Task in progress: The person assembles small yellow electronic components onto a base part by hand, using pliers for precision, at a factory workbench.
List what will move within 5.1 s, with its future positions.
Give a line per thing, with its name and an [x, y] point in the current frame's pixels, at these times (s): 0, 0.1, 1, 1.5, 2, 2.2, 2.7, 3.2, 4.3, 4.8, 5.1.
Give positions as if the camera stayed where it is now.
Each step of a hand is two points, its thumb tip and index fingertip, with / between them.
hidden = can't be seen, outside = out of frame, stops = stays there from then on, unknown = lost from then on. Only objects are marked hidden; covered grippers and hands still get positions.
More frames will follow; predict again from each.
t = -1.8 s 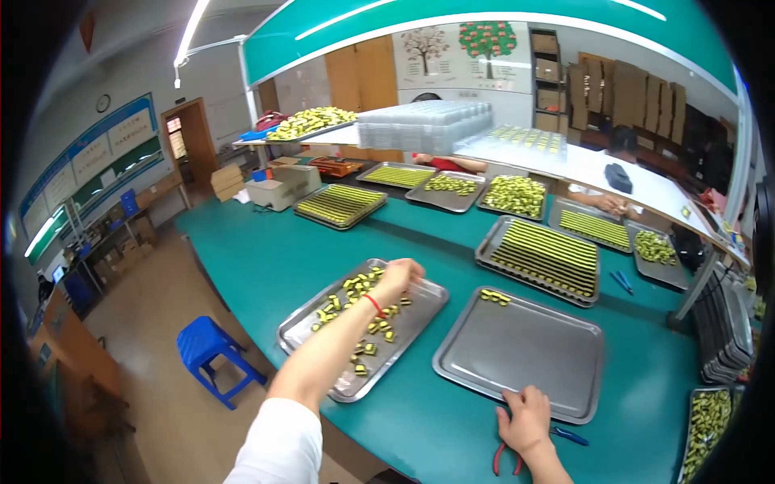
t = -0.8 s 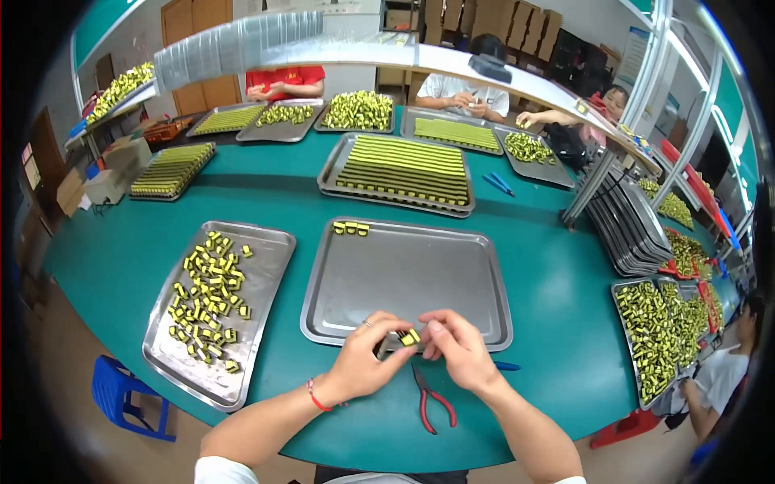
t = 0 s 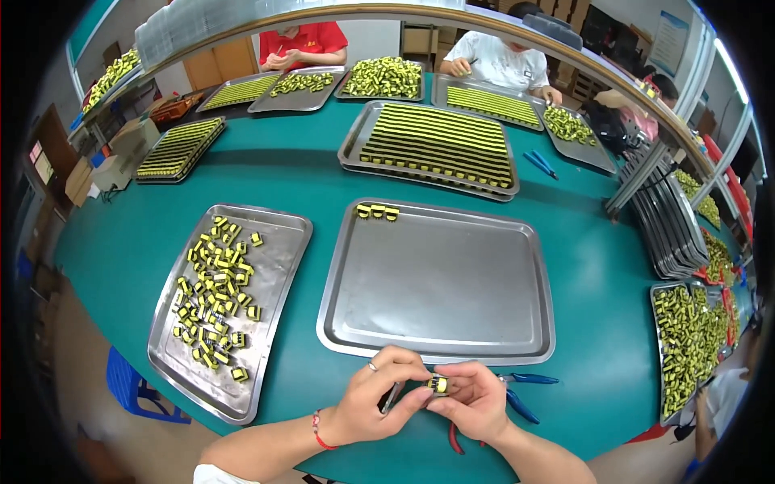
small yellow and black transformer component: [438, 385] [437, 393] [438, 396] [439, 398] [446, 403] [420, 426] [442, 392] [449, 395] [442, 388] [424, 366] [434, 382]
dark gray square metal plate: [392, 397] [390, 406] [391, 407] [390, 405] [390, 380] [390, 383] [406, 377] [394, 367] [403, 394] [398, 374] [407, 387]
red-handled needle-nose pliers: [459, 430] [459, 430] [459, 430] [459, 430] [459, 430] [459, 430] [459, 430] [459, 430] [459, 430] [459, 430] [460, 410]
left hand: [427, 391]/[426, 369] [428, 400]/[426, 381] [434, 413]/[432, 382] [430, 404]/[432, 385] [363, 332]/[427, 344] [372, 343]/[432, 345] [392, 351]/[443, 354] [372, 345]/[393, 345] [434, 405]/[446, 378] [430, 377]/[432, 355] [437, 392]/[443, 371]
right hand: [434, 402]/[437, 371] [431, 410]/[432, 379] [447, 409]/[437, 376] [445, 409]/[443, 381] [449, 419]/[453, 390] [422, 441]/[427, 414] [436, 413]/[443, 386] [444, 413]/[463, 387] [427, 402]/[456, 387] [454, 437]/[480, 404] [457, 426]/[472, 402]

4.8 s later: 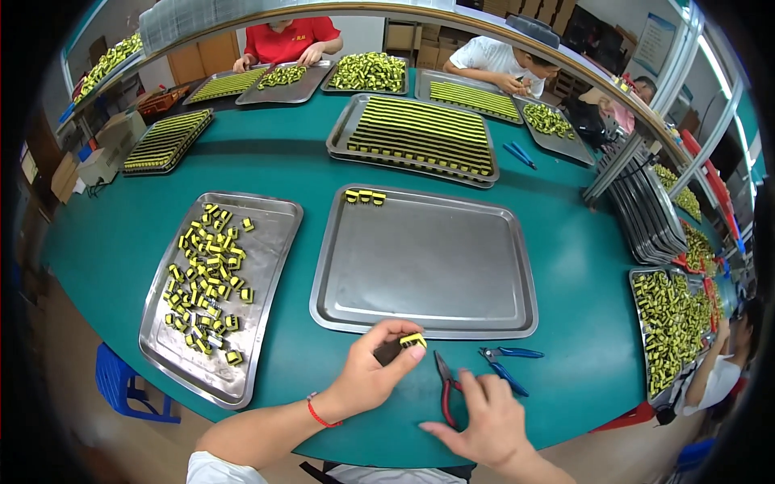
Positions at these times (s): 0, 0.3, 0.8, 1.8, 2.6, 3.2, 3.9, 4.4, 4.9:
small yellow and black transformer component: [413, 342] [423, 359] [398, 333] [390, 341] [392, 350] [405, 353] [404, 352] [397, 358] [398, 351]
dark gray square metal plate: [389, 351] [397, 365] [373, 342] [368, 350] [374, 359] [383, 367] [381, 366] [375, 367] [377, 362]
red-handled needle-nose pliers: [449, 387] [453, 389] [476, 367] [459, 374] [431, 396] [418, 393] [420, 383] [429, 398] [440, 402]
left hand: [420, 353]/[420, 333] [427, 368]/[431, 348] [400, 339]/[406, 324] [403, 353]/[399, 333] [400, 361]/[401, 334] [411, 361]/[412, 336] [409, 360]/[408, 336] [400, 364]/[398, 347] [403, 360]/[404, 340]
right hand: [445, 414]/[468, 380] [447, 406]/[460, 380] [447, 409]/[426, 370] [426, 405]/[407, 387] [424, 424]/[395, 400] [444, 435]/[406, 419] [443, 425]/[410, 411] [429, 425]/[401, 410] [427, 419]/[406, 402]

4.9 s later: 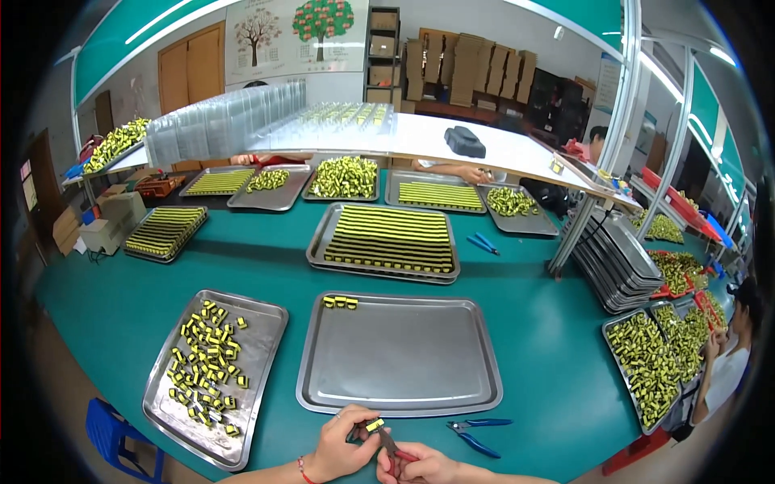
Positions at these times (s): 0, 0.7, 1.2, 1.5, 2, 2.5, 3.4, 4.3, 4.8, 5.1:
dark gray square metal plate: [356, 433] [360, 433] [355, 440] [357, 438] [356, 436] [360, 440] [358, 438] [350, 433] [350, 426] [379, 423]
red-handled needle-nose pliers: [392, 454] [395, 457] [401, 462] [396, 463] [399, 461] [398, 461] [397, 464] [386, 461] [401, 443] [413, 427]
left hand: [380, 432]/[378, 415] [378, 430]/[381, 412] [377, 441]/[382, 422] [374, 435]/[379, 416] [380, 434]/[377, 415] [376, 434]/[379, 417] [379, 434]/[377, 416] [370, 432]/[373, 417] [379, 422]/[376, 414] [403, 418]/[403, 418]
right hand: [404, 479]/[384, 465] [408, 482]/[380, 471] outside/[392, 481] outside/[387, 480] outside/[385, 481] [413, 483]/[387, 480] outside/[384, 483] [391, 483]/[373, 474] [376, 457]/[380, 441] [393, 431]/[407, 413]

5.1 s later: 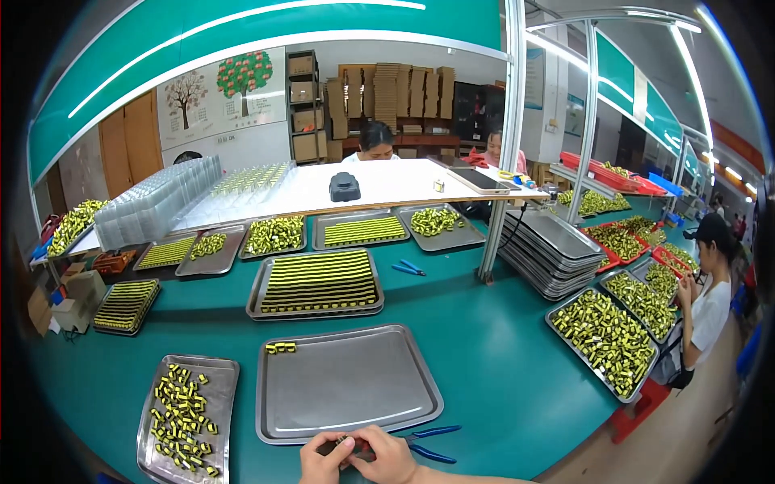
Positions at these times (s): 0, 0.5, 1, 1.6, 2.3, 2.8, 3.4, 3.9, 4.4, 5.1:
small yellow and black transformer component: [331, 449] [346, 454] [344, 457] [345, 451] [346, 462] [338, 466] [341, 459] [345, 460] [346, 463] [328, 466]
dark gray square metal plate: [328, 446] [320, 456] [312, 459] [316, 455] [322, 453] [322, 456] [335, 459] [341, 463] [343, 465] [323, 469]
red-handled needle-nose pliers: [362, 446] [361, 460] [366, 461] [374, 464] [376, 461] [377, 472] [374, 457] [369, 467] [367, 473] [385, 456]
left hand: [348, 439]/[350, 440] [335, 449]/[341, 452] [331, 450]/[328, 450] [336, 450]/[332, 449] [297, 438]/[347, 426] [304, 454]/[356, 438] [314, 434]/[358, 434] [321, 434]/[360, 433] [326, 435]/[361, 436] [346, 460]/[334, 434]
right hand: [345, 452]/[352, 434] [349, 464]/[343, 444] [346, 468]/[342, 446] [353, 458]/[344, 442] [347, 477]/[350, 455] outside/[351, 464] [349, 470]/[352, 454] [358, 464]/[346, 451] [363, 466]/[348, 454] [362, 464]/[359, 453]

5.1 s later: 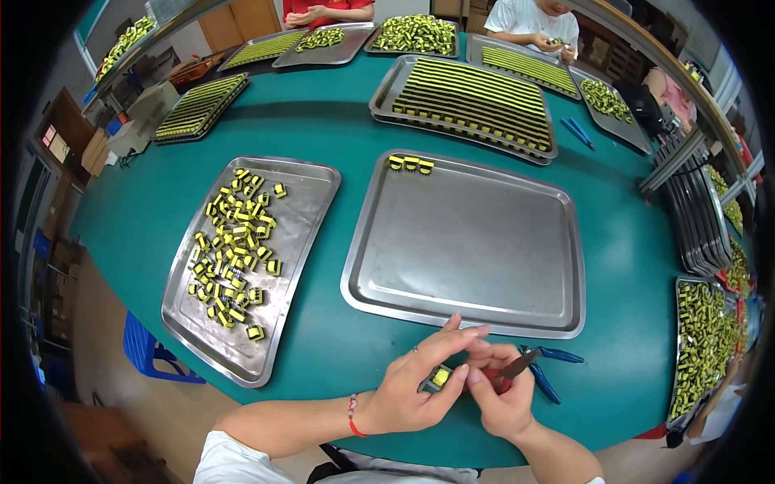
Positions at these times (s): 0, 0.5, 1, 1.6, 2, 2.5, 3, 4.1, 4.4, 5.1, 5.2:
dark gray square metal plate: [431, 380] [430, 385] [426, 372] [437, 362] [463, 368] [455, 373] [439, 373] [428, 365] [436, 366] [469, 363] [469, 367]
red-handled needle-nose pliers: [506, 374] [499, 385] [492, 381] [488, 381] [497, 368] [499, 374] [492, 396] [503, 379] [503, 377] [511, 367] [510, 369]
left hand: [462, 369]/[478, 336] [462, 373]/[479, 335] [460, 366]/[475, 329] [467, 370]/[464, 308] [470, 375]/[479, 304] [470, 391]/[484, 326] [470, 395]/[486, 356] [462, 366]/[470, 344] [463, 367]/[476, 341] [476, 385]/[468, 304] [477, 392]/[480, 322]
right hand: [471, 374]/[475, 356] [456, 396]/[454, 373] [449, 393]/[452, 355] [444, 393]/[450, 357] [455, 379]/[458, 345] [456, 393]/[459, 361] [446, 399]/[458, 373] [459, 388]/[461, 361] [460, 387]/[460, 358] [468, 376]/[468, 341] [466, 378]/[463, 346]

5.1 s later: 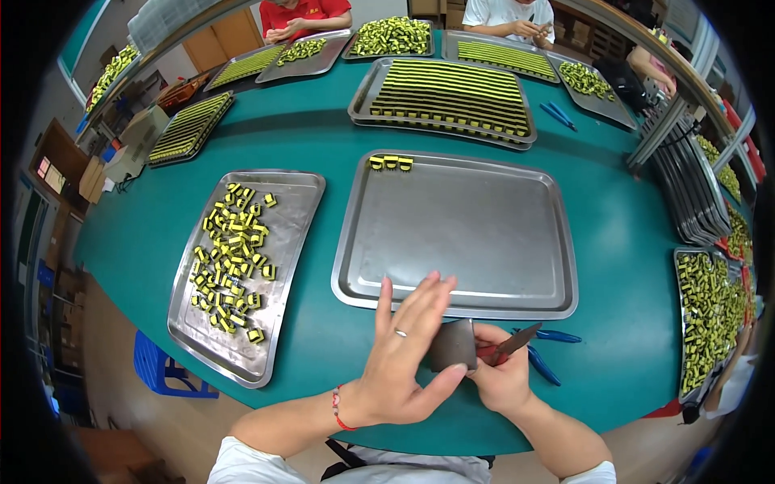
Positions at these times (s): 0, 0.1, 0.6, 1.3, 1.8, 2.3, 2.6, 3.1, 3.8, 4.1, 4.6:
dark gray square metal plate: [453, 346] [455, 350] [453, 356] [432, 366] [428, 360] [447, 363] [465, 358] [457, 372] stops
red-handled needle-nose pliers: [501, 350] [501, 352] [497, 349] [488, 372] [495, 365] [491, 358] [510, 350] [500, 358] stops
left hand: [464, 368]/[446, 288] [466, 375]/[462, 306] [471, 377]/[459, 315] [467, 373]/[474, 335] [454, 356]/[462, 316] [476, 388]/[473, 306] [465, 386]/[469, 309] [474, 396]/[470, 327] stops
right hand: [458, 361]/[456, 327] [458, 364]/[452, 332] [454, 378]/[447, 343] [447, 373]/[450, 351] [450, 373]/[450, 348] [445, 368]/[447, 336] [461, 372]/[458, 337] [456, 382]/[446, 361] [459, 386]/[449, 364] [458, 388]/[451, 369] [457, 380]/[452, 373]

